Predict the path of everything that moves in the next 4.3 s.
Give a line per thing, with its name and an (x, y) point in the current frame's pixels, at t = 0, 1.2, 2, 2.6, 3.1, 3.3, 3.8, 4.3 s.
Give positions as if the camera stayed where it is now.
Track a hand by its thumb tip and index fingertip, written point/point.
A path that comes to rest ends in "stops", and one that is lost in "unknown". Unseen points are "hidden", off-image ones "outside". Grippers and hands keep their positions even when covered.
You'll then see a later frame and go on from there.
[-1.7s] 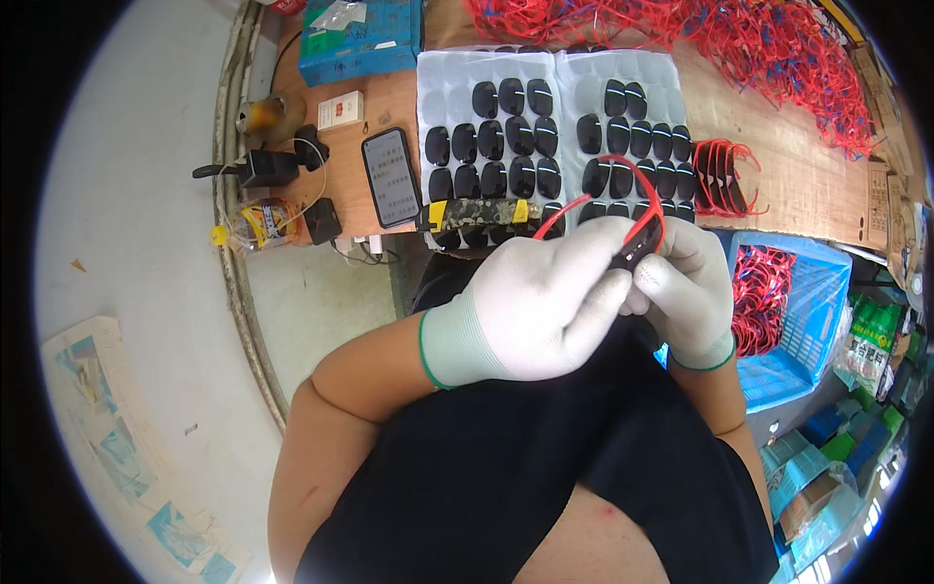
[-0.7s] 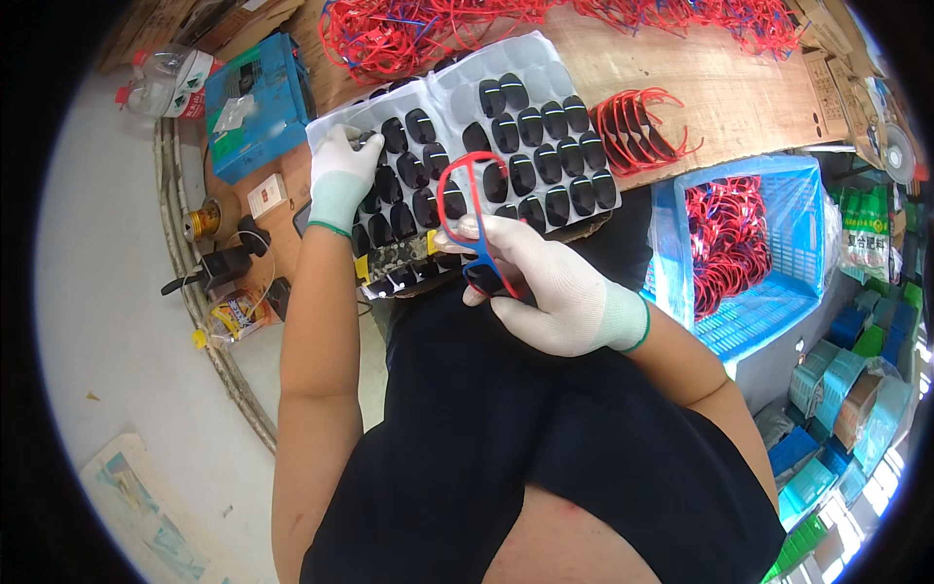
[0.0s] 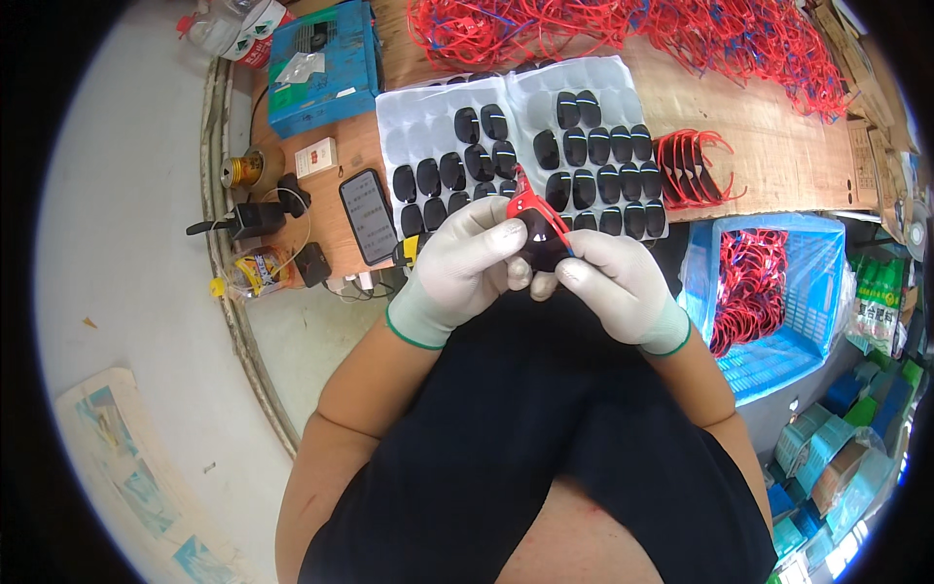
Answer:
red and blue sunglasses frame: (552, 234) (564, 235) (552, 252) (569, 222) (691, 163) (688, 164) (698, 164) (709, 165)
red and blue sunglasses frame: hidden hidden hidden hidden hidden hidden outside (433, 71)
dark sunglass lens: (539, 238) (547, 236) (534, 261) (570, 226) hidden hidden hidden hidden
left hand: (515, 226)/(546, 218) (548, 256)/(553, 255) (530, 274)/(547, 267) (554, 243)/(555, 236) (520, 232)/(533, 226) (467, 116)/(460, 101) (440, 0)/outside (441, 88)/(448, 74)
right hand: (566, 265)/(550, 270) (571, 267)/(566, 264) (567, 293)/(568, 279) (575, 264)/(581, 253) (699, 154)/(695, 155) (693, 160)/(687, 159) (675, 131)/(681, 118) (592, 106)/(601, 93)

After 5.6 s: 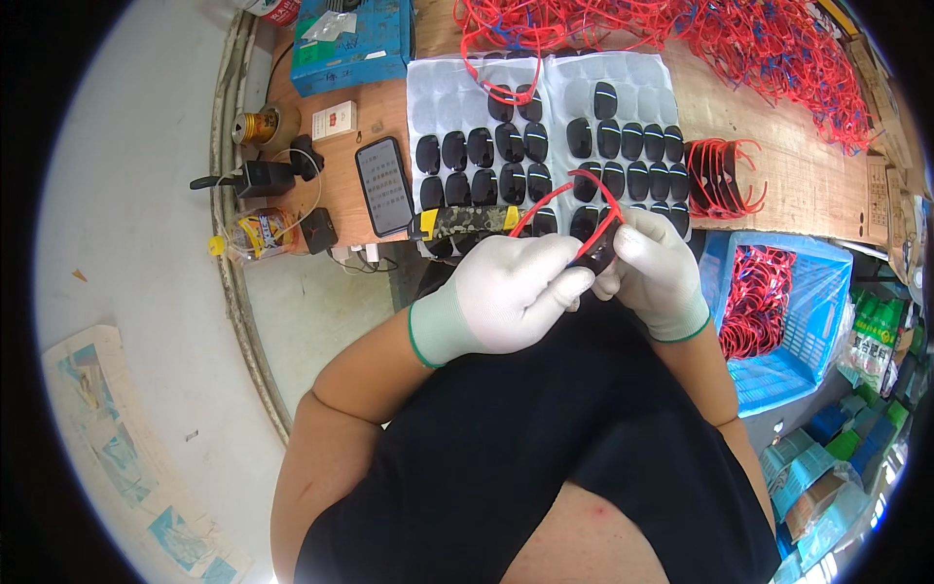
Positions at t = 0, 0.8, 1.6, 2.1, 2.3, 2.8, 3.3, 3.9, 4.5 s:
red and blue sunglasses frame: (587, 241) (612, 243) (623, 250) (595, 255) (575, 238) (590, 254) (625, 214) (614, 239) (621, 228)
dark sunglass lens: (598, 251) (624, 254) (637, 263) (609, 269) (603, 264) (621, 287) (630, 253) hidden hidden
dark sunglass lens: (501, 102) (501, 102) (501, 102) (501, 102) (502, 99) (466, 106) (583, 213) (603, 242) (609, 232)
left hand: (580, 277)/(583, 269) (608, 283)/(626, 245) (606, 292)/(634, 243) (573, 291)/(598, 256) (518, 117)/(488, 110) (469, 115)/(446, 108) (580, 231)/(577, 218) (577, 224)/(610, 223) (587, 206)/(594, 219)
right hand: (622, 233)/(601, 251) (624, 265)/(615, 280) (623, 277)/(625, 294) (606, 277)/(624, 228) (614, 289)/(615, 278) (642, 297)/(636, 297) (625, 271)/(627, 179) (620, 275)/(595, 268) (622, 262)/(611, 248)

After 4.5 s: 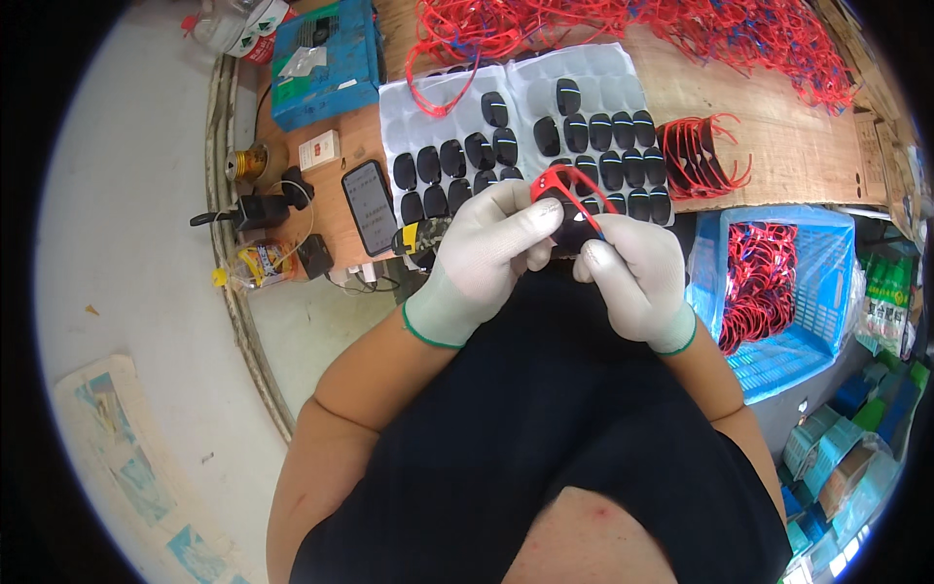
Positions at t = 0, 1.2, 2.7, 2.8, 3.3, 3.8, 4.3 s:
red and blue sunglasses frame: (581, 216) (581, 238) (741, 130) (728, 146) (711, 156) stops
red and blue sunglasses frame: (439, 85) (439, 85) (439, 85) (439, 85) (422, 92) (385, 77) (524, 196)
dark sunglass lens: (568, 96) (568, 96) (568, 96) (568, 96) (568, 96) (568, 97) (616, 191)
left hand: (545, 199)/(558, 212) (563, 260)/(565, 260) (519, 192)/(527, 190) (511, 193)/(519, 191) (416, 61)/(390, 62) (395, 60)/(386, 54) (548, 226)/(548, 173)
right hand: (590, 250)/(577, 237) (584, 267)/(579, 263) (723, 147)/(724, 148) (727, 148)/(727, 147) (717, 147)/(717, 145) (565, 110)/(577, 89) (620, 195)/(626, 169)

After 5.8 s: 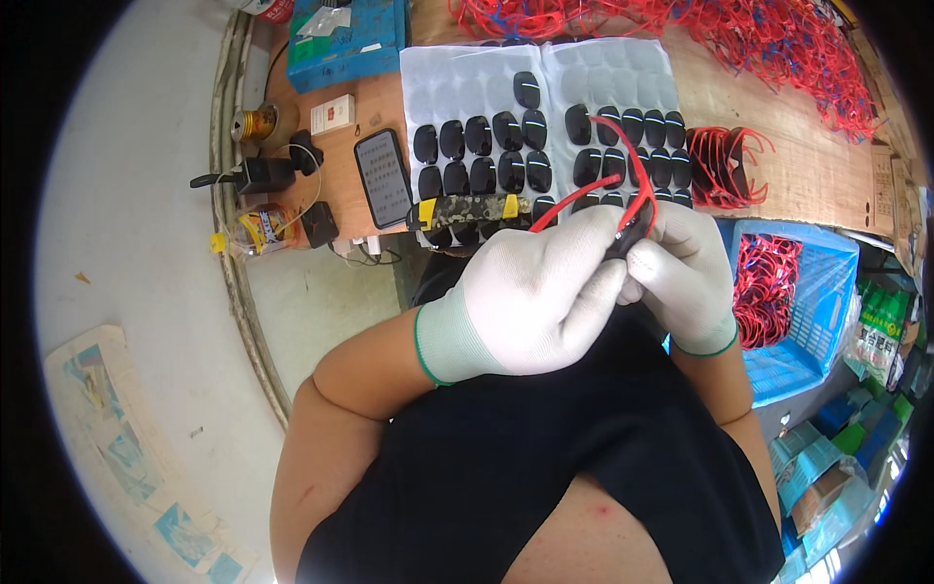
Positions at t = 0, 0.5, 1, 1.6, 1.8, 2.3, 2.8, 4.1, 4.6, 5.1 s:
red and blue sunglasses frame: (619, 219) (634, 217) (656, 173) (655, 196) (658, 193) (631, 194) (615, 184) (604, 223) (602, 222) (602, 216)
dark sunglass lens: (632, 231) (642, 232) (657, 218) (655, 237) hidden hidden hidden hidden hidden hidden
dark sunglass lens: (525, 89) (525, 89) (520, 86) (606, 180) (631, 202) (616, 195) (594, 184) (598, 228) (599, 228) (595, 217)
left hand: (607, 267)/(631, 212) (598, 259)/(631, 218) (542, 87)/(512, 73) (611, 176)/(601, 149) (610, 189)/(604, 163) (598, 177)/(616, 183) (571, 156)/(595, 165) (581, 229)/(585, 228) (582, 232)/(579, 239) (586, 220)/(583, 235)
right hand: (624, 251)/(622, 263) (633, 247)/(642, 183) (658, 256)/(649, 224) (638, 237)/(640, 202) (635, 230)/(626, 207) (641, 216)/(611, 216) (619, 206)/(596, 216) (618, 252)/(610, 263) (614, 253)/(609, 261) (600, 249)/(597, 248)

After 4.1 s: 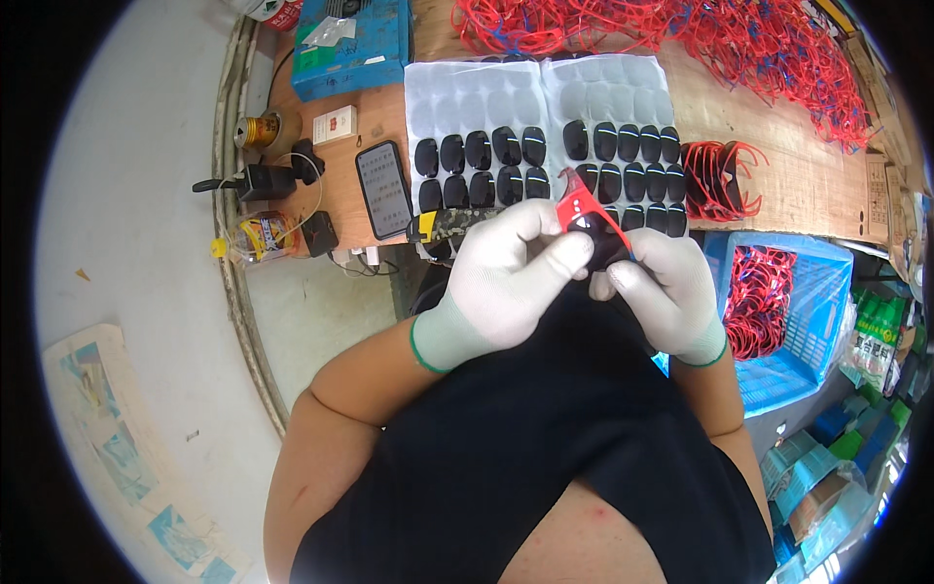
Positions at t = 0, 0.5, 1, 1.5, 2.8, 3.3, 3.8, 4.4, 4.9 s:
red and blue sunglasses frame: (601, 237) (600, 235) (600, 229) (602, 221) (609, 208) (720, 182) (736, 172) stops
red and blue sunglasses frame: hidden hidden hidden hidden hidden hidden (433, 19) (464, 84) (518, 215)
dark sunglass lens: (595, 241) (597, 241) (593, 231) (592, 220) (635, 201) hidden hidden hidden hidden
dark sunglass lens: (575, 140) (575, 140) (575, 140) (575, 140) (575, 140) (575, 140) (575, 140) (573, 140) (618, 222)
left hand: (580, 242)/(583, 241) (580, 245)/(577, 252) (584, 233)/(581, 248) (579, 244)/(568, 246) (568, 204)/(573, 202) (458, 45)/(453, 33) outside/(434, 7) outside (532, 270)/(540, 206)
right hand: (614, 265)/(607, 275) (610, 266)/(605, 273) (597, 261)/(594, 260) (599, 252)/(593, 245) (621, 239)/(642, 239) (734, 177)/(730, 175) (739, 162)/(742, 156) (576, 152)/(588, 137) (615, 239)/(621, 196)

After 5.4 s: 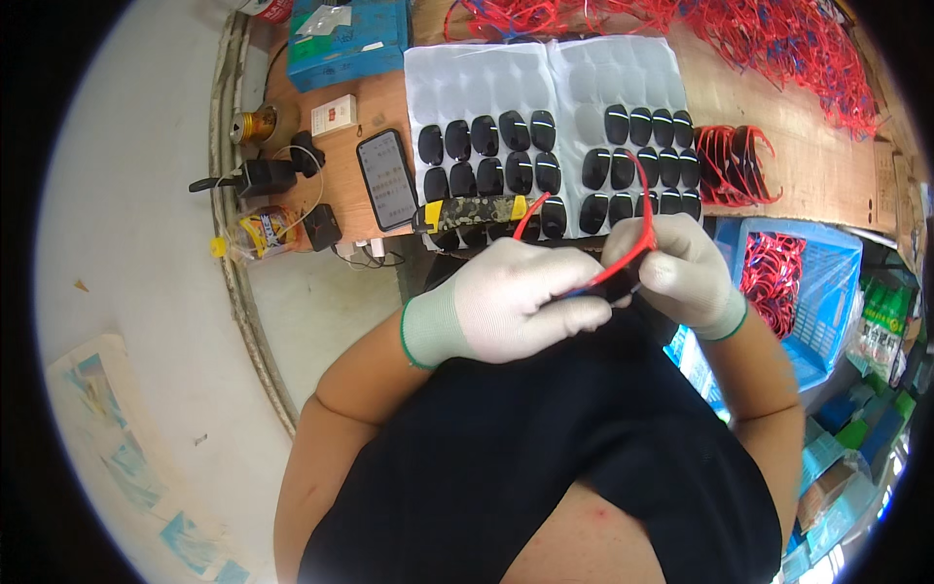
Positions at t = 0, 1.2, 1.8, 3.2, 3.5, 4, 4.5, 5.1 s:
red and blue sunglasses frame: (610, 269) (614, 253) (623, 261) (635, 207) (640, 212) (616, 246) (620, 215) (603, 196)
dark sunglass lens: (619, 280) (629, 265) hidden hidden hidden hidden hidden hidden
dark sunglass lens: (543, 130) (543, 130) (543, 130) (620, 211) (628, 216) (615, 265) (604, 215) (587, 193)
left hand: (595, 311)/(599, 297) (602, 287)/(625, 243) (595, 300)/(613, 276) (603, 172)/(629, 185) (613, 183)/(617, 197) (597, 249)/(600, 255) (598, 238)/(595, 239) (587, 220)/(589, 222)
right hand: (643, 265)/(605, 260) (626, 268)/(613, 281) (631, 290)/(645, 228) (648, 234)/(621, 235) (650, 240)/(633, 233) (620, 295)/(614, 271) (617, 256)/(609, 243) (605, 233)/(592, 244)

